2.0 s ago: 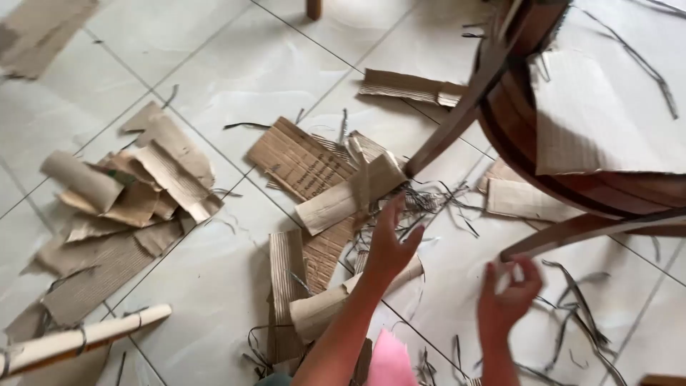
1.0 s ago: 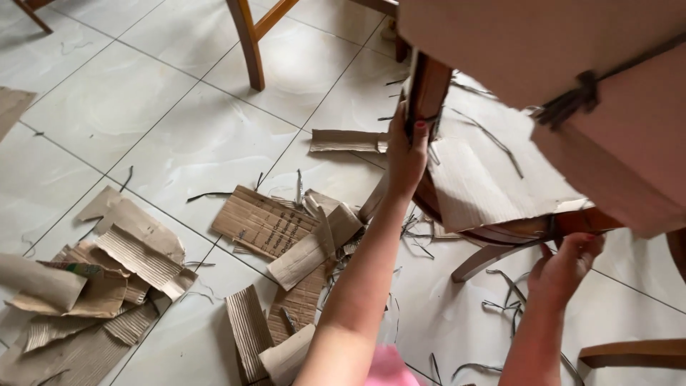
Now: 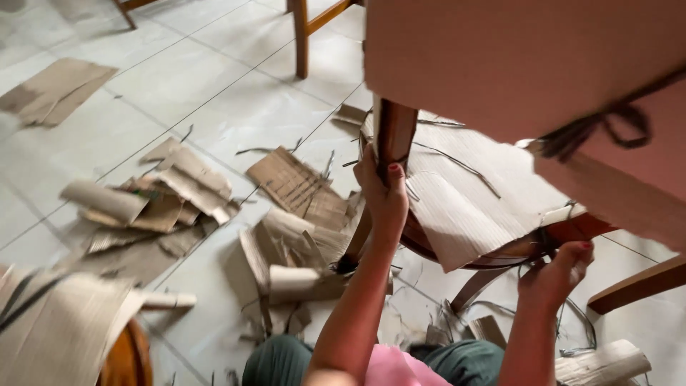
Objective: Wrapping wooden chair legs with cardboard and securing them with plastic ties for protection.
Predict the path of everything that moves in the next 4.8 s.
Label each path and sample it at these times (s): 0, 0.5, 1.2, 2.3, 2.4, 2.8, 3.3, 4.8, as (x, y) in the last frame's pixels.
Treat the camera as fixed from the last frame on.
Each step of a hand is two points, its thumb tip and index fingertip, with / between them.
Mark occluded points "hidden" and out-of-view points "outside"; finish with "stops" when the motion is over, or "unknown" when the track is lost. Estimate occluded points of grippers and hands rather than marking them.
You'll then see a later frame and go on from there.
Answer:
dark brown wooden chair: (472, 193) (442, 281) (435, 260) (408, 302) stops
long smooth cardboard wrapping sleeve: (305, 284) (305, 284) (334, 341) (317, 324) (314, 330) (337, 320) (358, 313) (361, 311)
left hand: (394, 164)/(374, 144) (339, 300)/(304, 261) (318, 360)/(315, 343) (295, 368)/(280, 376) (282, 370)/(274, 379) outside/(320, 385) (317, 364)/(311, 345) (313, 328)/(314, 326)
right hand: (583, 239)/(578, 234) (572, 309)/(553, 303) outside outside outside outside/(349, 366) (353, 357)/(359, 352) (351, 344)/(345, 343)

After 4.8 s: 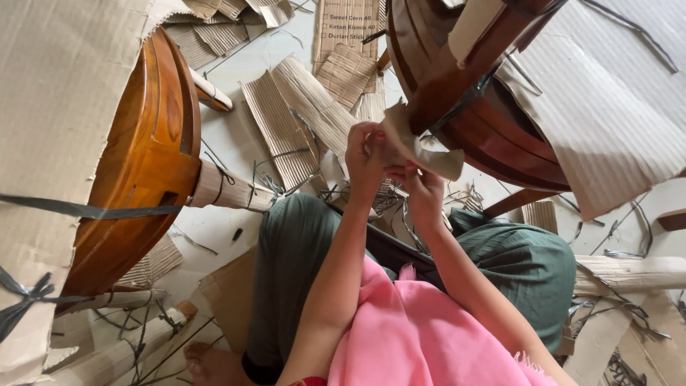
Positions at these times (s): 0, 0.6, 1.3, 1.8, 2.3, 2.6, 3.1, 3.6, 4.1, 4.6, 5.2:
honey-colored chair with cardboard-covered seat: (70, 172) (70, 172) (70, 172) (70, 172) (70, 172) (70, 172) (70, 172) (70, 172) (24, 154) (31, 136) (11, 141)
long smooth cardboard wrapping sleeve: (413, 155) (409, 141) (403, 134) (402, 134) (403, 135) (393, 142) (392, 144) (387, 150) stops
small metal snips: hidden hidden hidden hidden hidden hidden (401, 211) (276, 212) hidden hidden hidden
left hand: (380, 131)/(381, 130) (423, 158)/(386, 118) (420, 145)/(393, 111) (426, 138)/(399, 117) (418, 148)/(399, 107) (402, 157)/(371, 109) (373, 167)/(372, 148) (214, 275)/(168, 285) (156, 272)/(146, 273) (103, 251)/(119, 256) (90, 258)/(75, 260)
right hand: (412, 166)/(406, 163) (407, 170)/(409, 159) (430, 144)/(428, 139) (420, 143)/(437, 136) (425, 137)/(424, 132) (419, 184)/(416, 177) (390, 208)/(387, 202) (279, 216)/(277, 196) (132, 239)/(103, 210) (133, 174)/(67, 168) (60, 233)/(6, 219)

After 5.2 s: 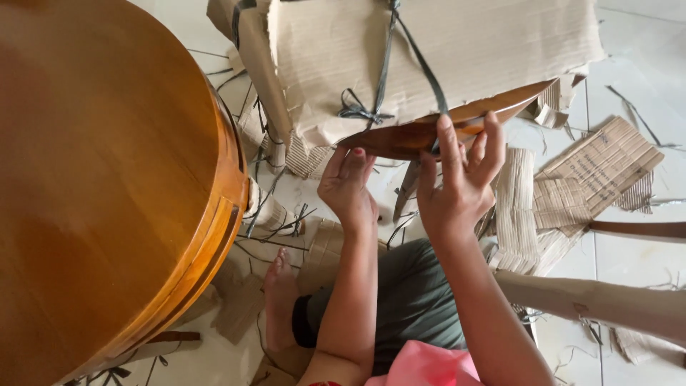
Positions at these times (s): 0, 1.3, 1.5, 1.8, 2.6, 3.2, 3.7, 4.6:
honey-colored chair with cardboard-covered seat: (413, 59) (358, 4) (358, 4) (358, 4) (358, 4) (355, 37) (308, 27) (394, 13)
ribbed cardboard strip with tie loop: (474, 180) (474, 180) (474, 180) (474, 180) (474, 180) (474, 180) (474, 180) (489, 162)
small metal snips: hidden (458, 262) (459, 310) (490, 360) (412, 224) hidden hidden (444, 210)
left hand: (359, 155)/(347, 145) (392, 206)/(379, 198) (417, 271)/(415, 256) (460, 368)/(466, 344) (413, 202)/(367, 168) (372, 164)/(365, 140) (323, 146)/(308, 126) (429, 212)/(427, 184)
right hand: (427, 144)/(442, 117) (449, 287)/(450, 268) (446, 328)/(443, 317) (491, 366)/(490, 360) (401, 221)/(410, 210) (370, 184)/(368, 181) (319, 163)/(321, 150) (425, 214)/(458, 203)

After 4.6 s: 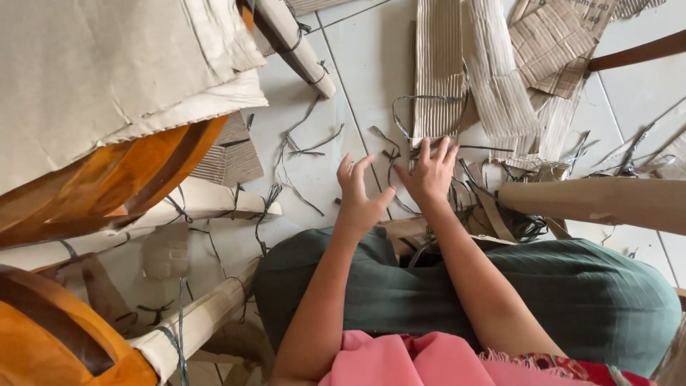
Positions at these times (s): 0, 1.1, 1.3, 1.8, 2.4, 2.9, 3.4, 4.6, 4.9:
dark brown wooden chair: (648, 51) (648, 51) (648, 51) (648, 51) outside outside outside (614, 141) (614, 141)
long smooth cardboard wrapping sleeve: (595, 200) (595, 200) (595, 200) (595, 200) (649, 189) (563, 162) (464, 134) (477, 182) (490, 186)
pale curled cardboard strip: (496, 70) (498, 75) (492, 78) (358, 136) stops
ribbed cardboard strip with tie loop: (439, 70) (383, 153) (382, 150) (384, 168) (384, 168) (384, 168) (384, 168) hidden hidden
small metal snips: (416, 155) (457, 168) (456, 166) hidden hidden hidden hidden hidden hidden
left hand: (393, 191)/(375, 158) (447, 215)/(448, 194) (440, 219)/(439, 195) (519, 237)/(531, 195) outside (597, 226)/(629, 177) (495, 185)/(508, 139) (416, 301)/(414, 269) (430, 332)/(428, 294)
right hand: (399, 170)/(427, 140) (448, 168)/(478, 144) (447, 165)/(482, 148) (530, 261)/(534, 241) outside outside (626, 211)/outside (428, 218)/(473, 185) (446, 214)/(460, 199)

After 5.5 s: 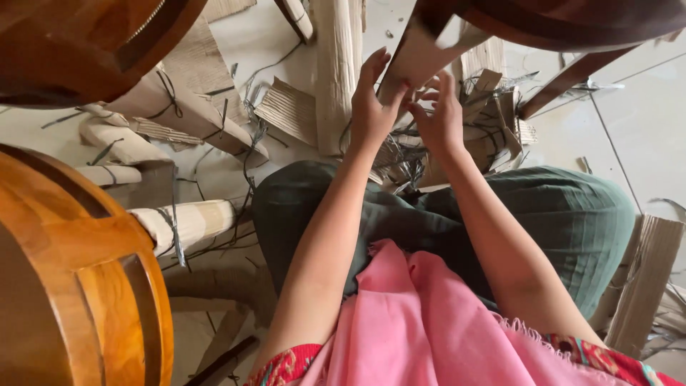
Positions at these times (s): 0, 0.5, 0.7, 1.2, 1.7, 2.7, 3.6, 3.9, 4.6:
long smooth cardboard wrapping sleeve: (423, 59) (423, 66) (420, 64) (425, 54) (429, 42) (420, 40) (429, 38) (424, 38) (421, 44)
black plastic tie: hidden hidden (412, 129) (457, 113) (424, 77) (421, 68) (412, 43) (398, 31) (393, 25)
left hand: (405, 83)/(384, 51) (404, 78)/(380, 53) (397, 76)/(402, 76) (404, 66)/(416, 59) (407, 79)/(425, 70) (431, 76)/(399, 54) (421, 50)/(410, 43) (408, 50)/(395, 47) (369, 34)/(381, 28)
right hand: (405, 103)/(434, 70) (391, 142)/(389, 140) (417, 131)/(417, 135) (481, 88)/(480, 92) (440, 68)/(432, 65) (429, 66)/(431, 57) (453, 45)/(441, 48) (408, 53)/(401, 36) (385, 40)/(407, 16)

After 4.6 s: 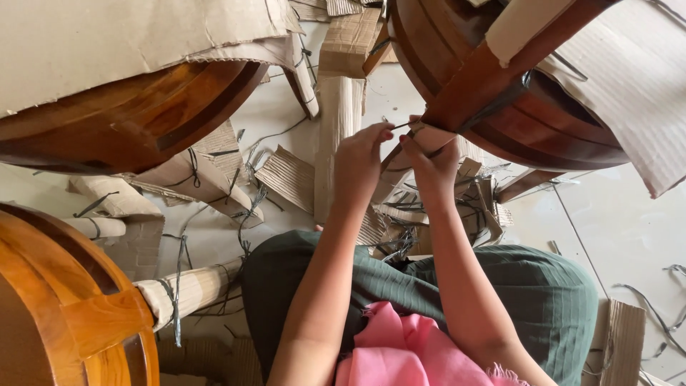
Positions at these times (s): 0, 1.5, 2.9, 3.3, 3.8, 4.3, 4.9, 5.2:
black plastic tie: (405, 127) (443, 154) (421, 151) (416, 130) (411, 133) (416, 137) (415, 143) (423, 143)
left hand: (384, 131)/(394, 127) (429, 153)/(437, 146) (432, 150)/(434, 146) (413, 140)/(413, 122) (417, 150)/(412, 141) (390, 155)/(399, 154) (420, 155)/(405, 148) (413, 136)/(410, 137)
right hand: (398, 137)/(418, 121) (436, 153)/(443, 133) (452, 161)/(446, 165) (438, 153)/(421, 148) (430, 151)/(421, 154) (427, 146)/(421, 144) (441, 149)/(442, 147) (434, 151)/(437, 151)

